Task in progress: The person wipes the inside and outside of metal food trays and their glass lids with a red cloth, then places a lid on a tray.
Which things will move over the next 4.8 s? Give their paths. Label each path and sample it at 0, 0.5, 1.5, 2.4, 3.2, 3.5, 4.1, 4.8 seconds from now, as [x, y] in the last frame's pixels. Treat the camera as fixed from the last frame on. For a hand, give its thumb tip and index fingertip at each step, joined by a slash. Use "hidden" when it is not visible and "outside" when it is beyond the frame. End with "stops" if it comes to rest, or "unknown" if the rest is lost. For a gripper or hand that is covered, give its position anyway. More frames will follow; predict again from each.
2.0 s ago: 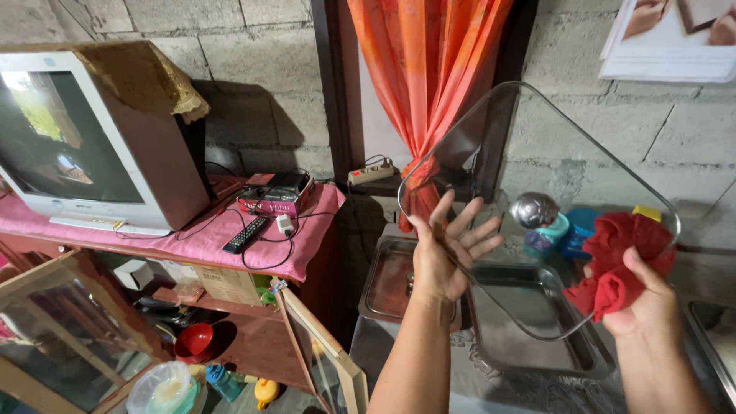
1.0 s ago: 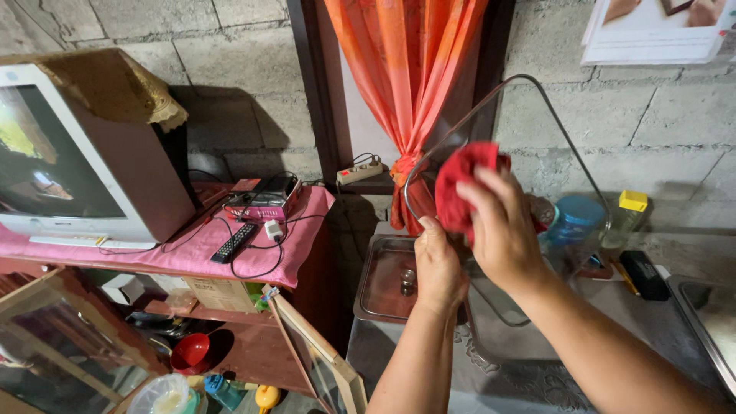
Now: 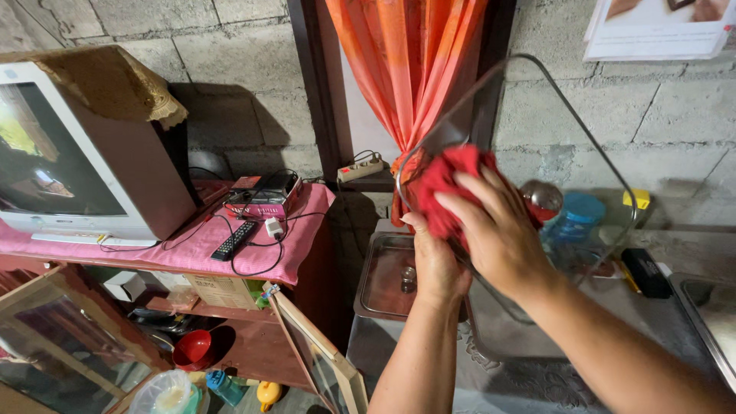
rectangular glass lid with metal knob: [523, 195] [522, 206] [543, 235] [506, 215] [505, 207] [509, 217] [502, 226] [568, 212]
red cloth: [446, 186] [436, 197] [455, 155] [553, 175] [496, 251] [581, 192] [554, 256] [712, 231]
left hand: [402, 217]/[442, 187] [385, 219]/[424, 192] [434, 213]/[470, 226] [394, 204]/[422, 189] [398, 219]/[430, 201] [403, 217]/[431, 203] [404, 228]/[426, 215] [490, 210]/[479, 198]
right hand: [457, 220]/[448, 192] [442, 228]/[426, 206] [456, 187]/[448, 157] [569, 202]/[556, 190] [512, 289]/[481, 266] [582, 213]/[579, 182] [551, 288]/[558, 269] [684, 246]/outside

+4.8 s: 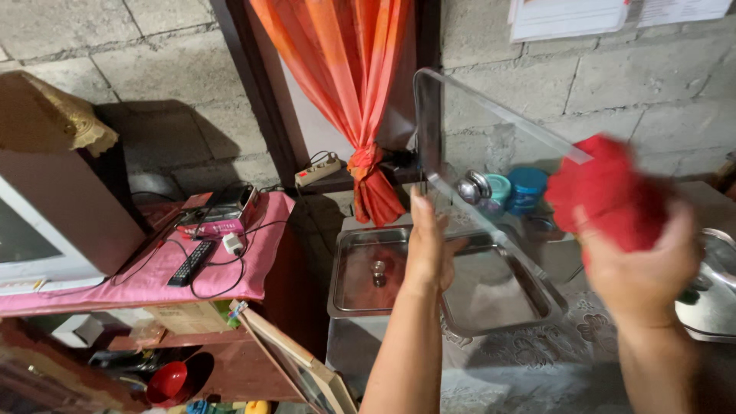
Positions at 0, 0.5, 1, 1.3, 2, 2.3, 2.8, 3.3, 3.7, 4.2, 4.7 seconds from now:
rectangular glass lid with metal knob: [489, 193] [483, 210] [520, 207] [510, 187] [606, 209] [632, 233] [616, 255] [616, 261] [614, 263] [606, 272] [606, 272]
red cloth: [607, 195] [473, 290] [502, 106] [479, 216] [715, 257] [722, 261] [687, 284] [680, 281] [689, 281] [685, 247] [587, 281]
left hand: [419, 201]/[413, 189] [431, 223]/[427, 188] [445, 211]/[469, 180] [427, 195]/[458, 173] [524, 186]/[552, 186] [563, 229]/[561, 238] [607, 287]/[577, 277] [628, 285]/[599, 276] [629, 282]/[599, 275] [638, 260]/[613, 260] [564, 287]/[553, 286]
right hand: [588, 213]/[639, 192] [492, 333]/[461, 281] [480, 152]/[491, 103] [478, 250]/[481, 214] [712, 242]/[698, 237] [719, 250]/[708, 241] [682, 276]/[682, 273] [673, 273]/[668, 266] [682, 267]/[683, 262] [674, 234]/[683, 228] [573, 261]/[572, 270]

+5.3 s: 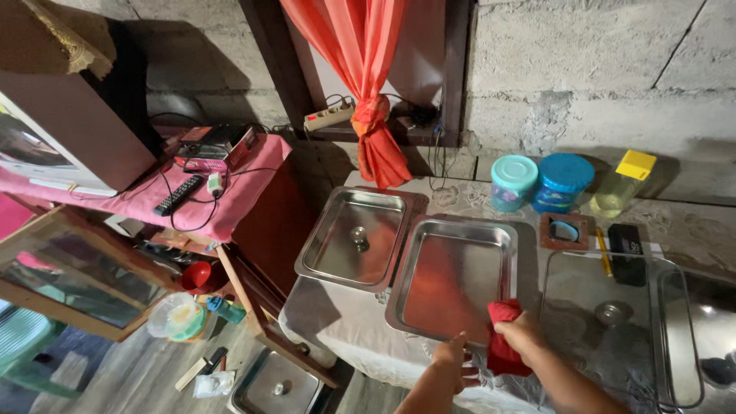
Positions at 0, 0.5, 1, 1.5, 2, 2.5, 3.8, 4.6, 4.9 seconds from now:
red cloth: [505, 337] [477, 357] [513, 361] [411, 312] [507, 294] [388, 299] [355, 311] [492, 274] [380, 342]
open stainless steel food tray: [455, 279] [455, 288] [452, 246] [481, 196] [475, 158] [408, 146] [412, 156] [411, 191] [438, 195]
left hand: [466, 330]/[471, 341] [451, 339]/[446, 335] [404, 316]/[401, 286] [376, 306]/[383, 263] [295, 248]/[314, 178] [363, 243]/[403, 242] [320, 272]/[368, 260] [273, 284]/[289, 267] [304, 290]/[319, 254]
right hand: [496, 325]/[503, 325] [475, 338]/[474, 337] [511, 351]/[544, 320] [411, 335]/[390, 311] [499, 305]/[495, 286] [390, 320]/[374, 277] [367, 326]/[352, 301] [498, 306]/[473, 262] [374, 383]/[363, 332]

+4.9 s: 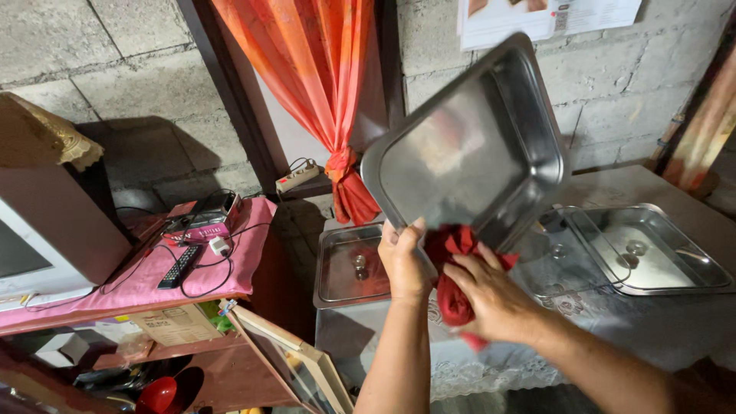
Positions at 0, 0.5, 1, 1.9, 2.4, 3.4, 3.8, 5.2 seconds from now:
red cloth: [458, 274] [565, 220] [494, 235] [517, 218] [443, 245] [449, 177] [480, 96] [428, 235]
open stainless steel food tray: [466, 155] [521, 162] [480, 112] [472, 129] [434, 129] [441, 133] [464, 138] [503, 161]
left hand: [418, 225]/[413, 205] [444, 210]/[441, 181] [488, 224]/[493, 200] [396, 208]/[394, 162] [404, 222]/[418, 214] [393, 236]/[394, 220] [407, 250]/[402, 239] [411, 258]/[409, 237]
right hand: [462, 312]/[446, 267] [563, 240]/[551, 222] [486, 241]/[495, 218] [516, 235]/[511, 213] [453, 255]/[442, 229] [428, 233]/[425, 170] [459, 116]/[475, 70] [448, 246]/[409, 231]

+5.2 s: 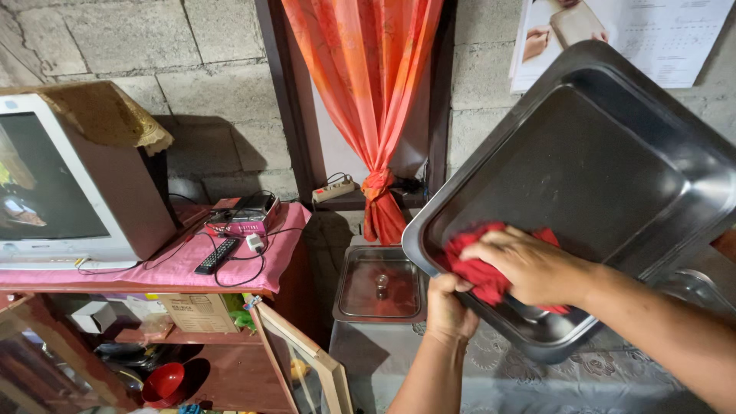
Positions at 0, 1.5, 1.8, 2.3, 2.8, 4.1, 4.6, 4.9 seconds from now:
red cloth: [485, 262] [465, 207] [438, 260] [470, 268] [521, 196] [478, 169] [447, 181] [427, 251]
open stainless steel food tray: [575, 201] [534, 207] [514, 208] [459, 188] [489, 195] [490, 187] [497, 204] [478, 213]
left hand: [465, 281]/[466, 260] [458, 284]/[462, 269] [439, 284]/[438, 276] [413, 275]/[411, 266] [450, 273]/[448, 268] [451, 272]/[452, 257] [452, 285]/[447, 266] [434, 287]/[437, 270]
right hand: [505, 277]/[467, 255] [456, 236]/[454, 194] [441, 278]/[426, 244] [487, 275]/[464, 265] [525, 199]/[512, 178] [475, 183]/[470, 158] [436, 201]/[439, 166] [429, 267]/[414, 246]

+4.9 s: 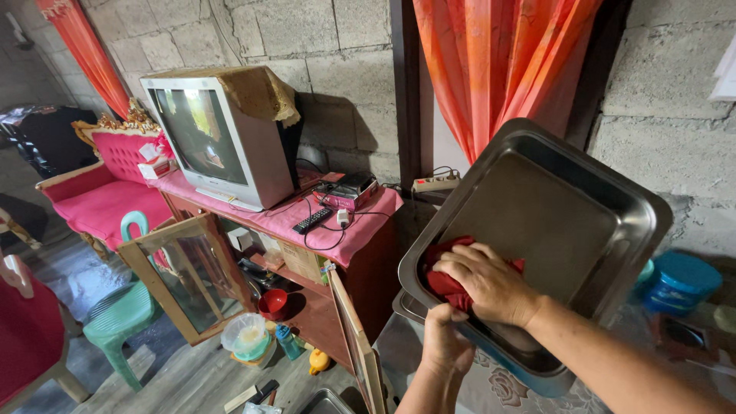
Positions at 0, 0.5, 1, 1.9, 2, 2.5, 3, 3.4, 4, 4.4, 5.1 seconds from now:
red cloth: [454, 274] [534, 197] [529, 200] [525, 322] [530, 324] [653, 391] outside [714, 329] [627, 249] [645, 174] [685, 197]
open stainless steel food tray: [535, 251] [537, 245] [546, 240] [542, 219] [555, 215] [706, 230] [593, 244] [574, 256] [617, 197] [608, 257] [628, 277]
left hand: [458, 312]/[470, 297] [458, 307]/[457, 285] [460, 307]/[457, 306] [483, 282]/[476, 252] [513, 270]/[495, 238] [530, 251]/[558, 259] [494, 237]/[533, 227] [528, 230]/[562, 240] [579, 224]/[595, 252] [567, 230]/[586, 269] [593, 268]/[581, 290]
right hand: [452, 290]/[440, 265] [507, 209]/[528, 167] [511, 227]/[516, 190] [512, 349]/[520, 300] [520, 340]/[529, 314] [686, 364]/[681, 346] [676, 376]/[639, 373] [712, 357]/outside [613, 275]/[616, 246] [619, 205]/[638, 173] [678, 201]/[709, 165]

